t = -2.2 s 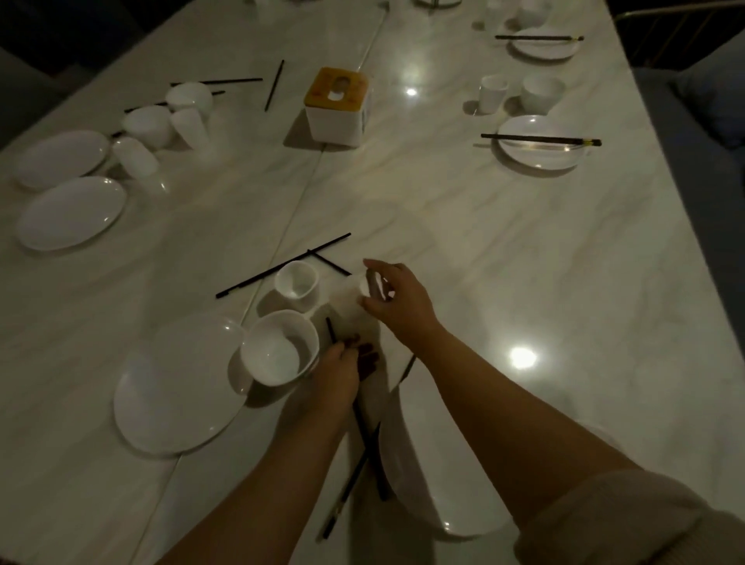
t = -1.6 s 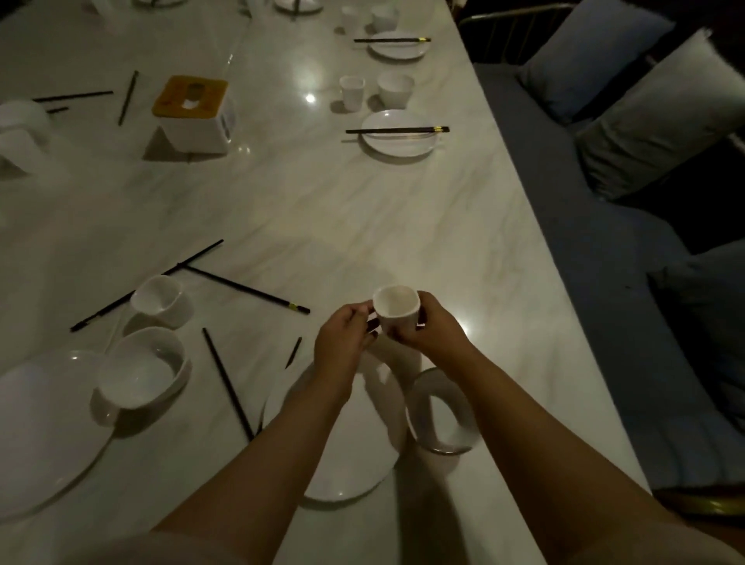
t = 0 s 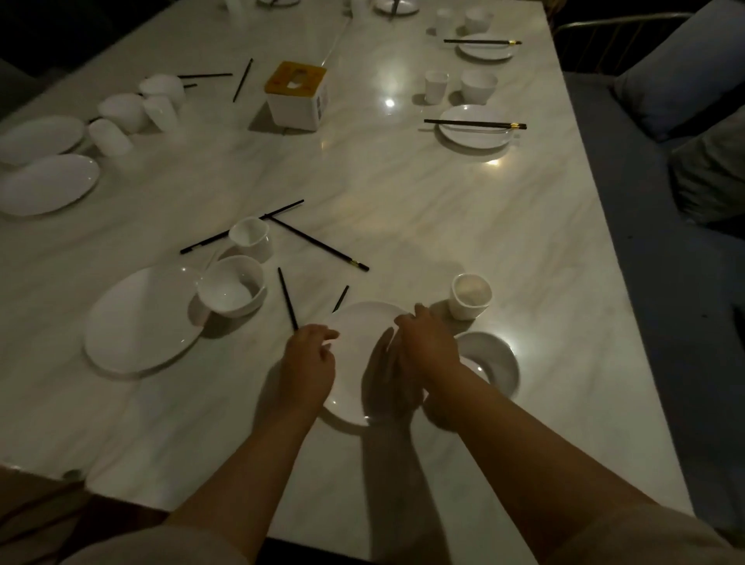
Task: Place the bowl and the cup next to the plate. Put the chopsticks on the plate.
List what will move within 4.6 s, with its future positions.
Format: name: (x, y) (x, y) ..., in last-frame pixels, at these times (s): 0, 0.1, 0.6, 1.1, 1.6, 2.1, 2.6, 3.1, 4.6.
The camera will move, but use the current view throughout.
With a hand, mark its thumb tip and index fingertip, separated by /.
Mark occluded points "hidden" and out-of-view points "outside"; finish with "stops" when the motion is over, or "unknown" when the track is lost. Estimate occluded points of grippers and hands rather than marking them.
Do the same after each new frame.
black chopstick with gold band: (290, 309) (290, 309) (290, 309) (290, 309) (290, 309) (290, 309) (290, 309) (299, 334) (363, 366)
black chopstick with gold band: (341, 298) (341, 298) (310, 356) (297, 362) (273, 362) (296, 350) (300, 358) (277, 393) (294, 332)
left hand: (322, 351)/(336, 335) (297, 358)/(305, 342) (312, 397)/(300, 376) (306, 391)/(288, 370) (278, 396)/(266, 397) (277, 363)/(279, 358) (288, 345)/(297, 341) (274, 374)/(276, 372) (296, 313)/(290, 322)
right hand: (404, 335)/(399, 319) (385, 341)/(379, 319) (338, 364)/(334, 356) (335, 395)/(330, 382) (320, 390)/(313, 377) (317, 377)/(312, 366) (329, 372)/(320, 363) (288, 387)/(298, 376) (358, 328)/(354, 322)

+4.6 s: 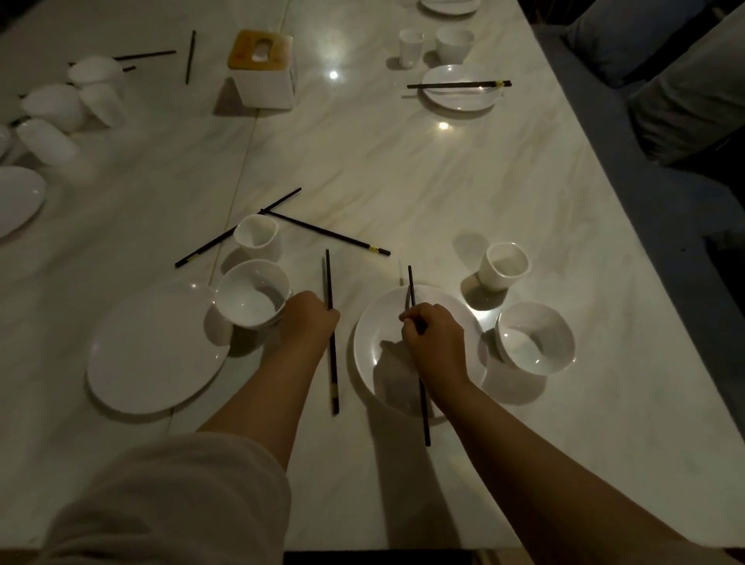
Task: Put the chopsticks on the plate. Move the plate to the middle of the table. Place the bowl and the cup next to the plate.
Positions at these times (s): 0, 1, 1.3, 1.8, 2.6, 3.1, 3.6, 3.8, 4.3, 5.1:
black chopstick with gold band: (332, 332) (422, 343) (421, 343) (431, 339) stops
round white plate: (158, 347) (158, 347) (158, 347) (158, 347) (116, 351) (89, 343) stops
small white bowl: (253, 294) (253, 294) (253, 294) (253, 294) (253, 294) (253, 294) (249, 294) (239, 302) (187, 352) (183, 350)
left hand: (331, 312)/(325, 322) (371, 317)/(379, 306) (366, 316)/(376, 305) (243, 314)/(255, 306) (53, 382)/(57, 354) (53, 364)/(65, 337) (198, 297)/(212, 278) (196, 299)/(207, 288) (150, 335)/(166, 323) (223, 235)/(241, 233)
right hand: (408, 317)/(401, 312) (426, 352)/(425, 357) (420, 340)/(421, 338) (302, 336)/(300, 336) (166, 362)/(179, 353) (168, 350)/(173, 341) (261, 307)/(294, 296) (257, 319)/(280, 299) (214, 353)/(231, 332) (233, 247)/(269, 220)

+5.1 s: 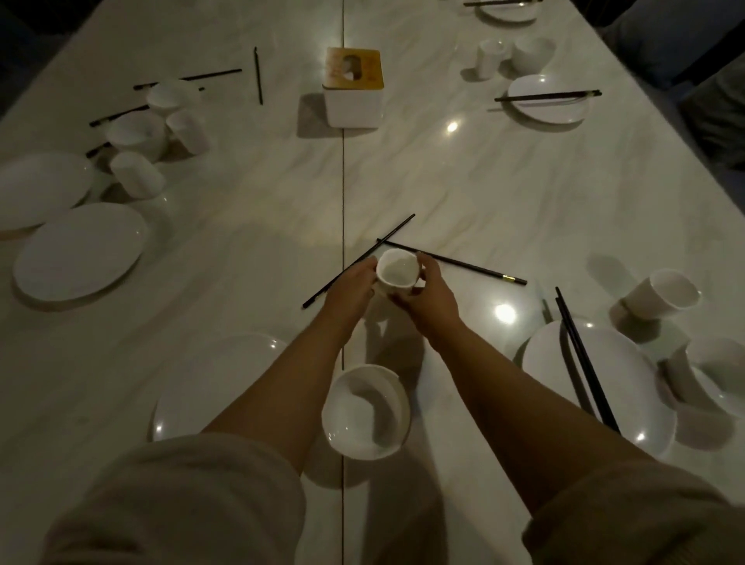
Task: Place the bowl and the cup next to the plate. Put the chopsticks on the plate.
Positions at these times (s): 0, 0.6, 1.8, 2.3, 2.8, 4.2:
small white cup: (397, 271) (363, 322) stops
black chopstick with gold band: (453, 262) (453, 262) (441, 291) (417, 329) (254, 387) (227, 399)
black chopstick with gold band: (360, 259) (360, 259) (360, 259) (360, 259) (360, 259) (361, 274)
left hand: (380, 277)/(393, 273) (315, 329)/(336, 322) (387, 237)/(405, 234) (381, 284)/(388, 279) (249, 420)/(244, 414) (331, 292)/(324, 282)
right hand: (385, 288)/(413, 256) (360, 343)/(373, 300) (449, 292)/(449, 291) (417, 310)/(418, 320) (272, 383)/(281, 379) (367, 279)/(359, 270)

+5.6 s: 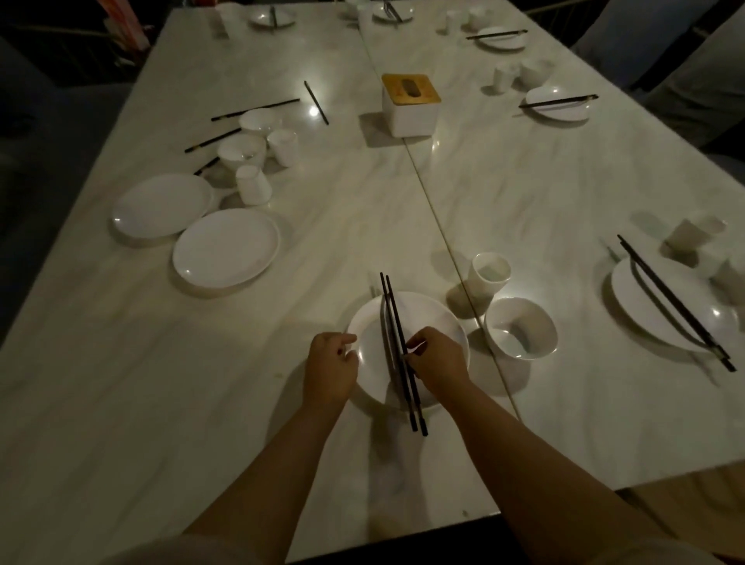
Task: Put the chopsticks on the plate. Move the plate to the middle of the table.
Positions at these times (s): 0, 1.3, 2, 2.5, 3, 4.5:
round white plate: (226, 247) (226, 247) (226, 247) (226, 247) (226, 247) (139, 284)
left hand: (349, 354)/(354, 339) (28, 355)/(49, 346) (54, 281)/(67, 278) (69, 277)/(76, 274) (147, 250)/(150, 243) (168, 239)/(192, 242)
right hand: (405, 354)/(409, 346) (107, 343)/(106, 344) (105, 289)/(102, 287) (103, 309)/(102, 304) (163, 270)/(165, 260) (151, 321)/(184, 312)

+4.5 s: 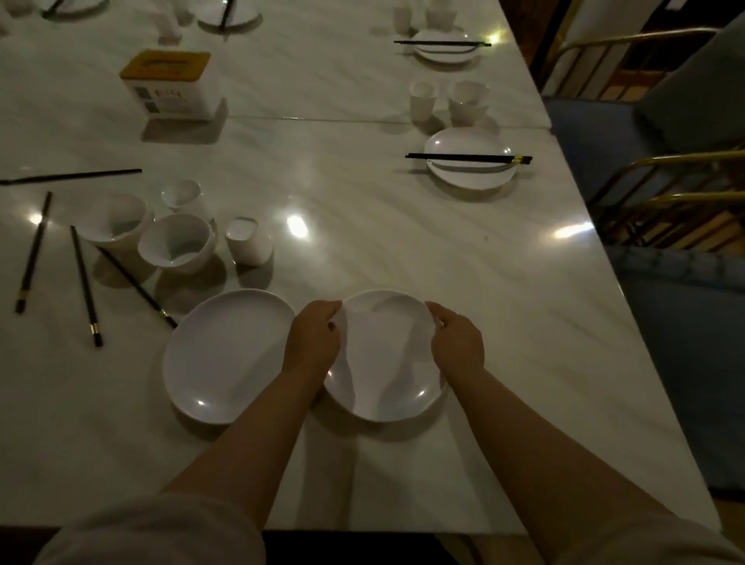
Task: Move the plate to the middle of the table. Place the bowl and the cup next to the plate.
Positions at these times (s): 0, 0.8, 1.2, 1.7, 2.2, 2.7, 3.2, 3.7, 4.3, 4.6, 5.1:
round white plate: (383, 354) (346, 351) (328, 350) stops
small white bowl: (177, 242) (177, 242) (177, 242) (179, 242) (205, 261) (395, 298) (437, 332) (420, 327) (430, 331) stops
small white cup: (248, 241) (248, 241) (248, 241) (248, 241) (248, 241) (248, 241) (248, 241) (248, 241) (248, 241) (247, 238) (289, 229)
left hand: (325, 322)/(334, 298) (279, 326)/(289, 307) (241, 298)/(245, 282) (147, 252)/(136, 234) (145, 258)/(149, 253) (355, 294)/(357, 291) (402, 325)/(403, 325) (385, 324)/(385, 321) (309, 282)/(311, 272) (256, 241)/(225, 210) (259, 204)/(259, 202)
right hand: (441, 325)/(428, 302) (408, 318)/(397, 293) (331, 288)/(318, 275) (188, 253)/(192, 261) (222, 265)/(220, 267) (432, 295)/(425, 291) (479, 333)/(466, 326) (460, 322)/(446, 318) (370, 287)/(364, 274) (312, 259)/(303, 250) (282, 247)/(316, 208)

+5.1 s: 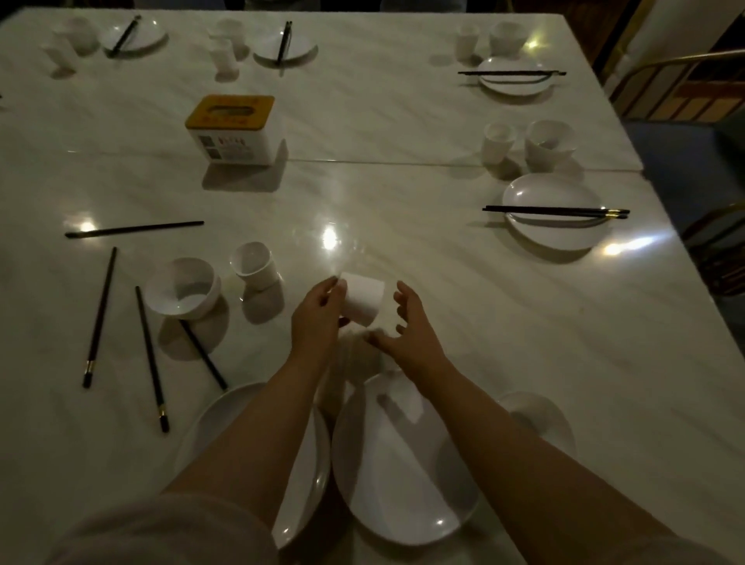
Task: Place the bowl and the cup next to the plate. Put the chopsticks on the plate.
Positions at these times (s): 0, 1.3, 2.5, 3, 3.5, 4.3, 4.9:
small white cup: (361, 298) (471, 348) (477, 346) stops
black chopstick with gold band: (153, 359) (153, 359) (144, 359) (162, 384) (352, 432) (409, 433) (409, 433)
left hand: (339, 284)/(335, 276) (428, 359)/(445, 341) (144, 380)/(138, 372) (155, 424)/(149, 405) (289, 443)/(304, 415) (279, 416)/(290, 406) (199, 354)/(191, 360)
right hand: (364, 333)/(397, 283) (473, 371)/(469, 329) (187, 374)/(176, 369) (152, 381)/(162, 370) (340, 421)/(346, 416) (331, 427)/(334, 413) (243, 372)/(234, 367)

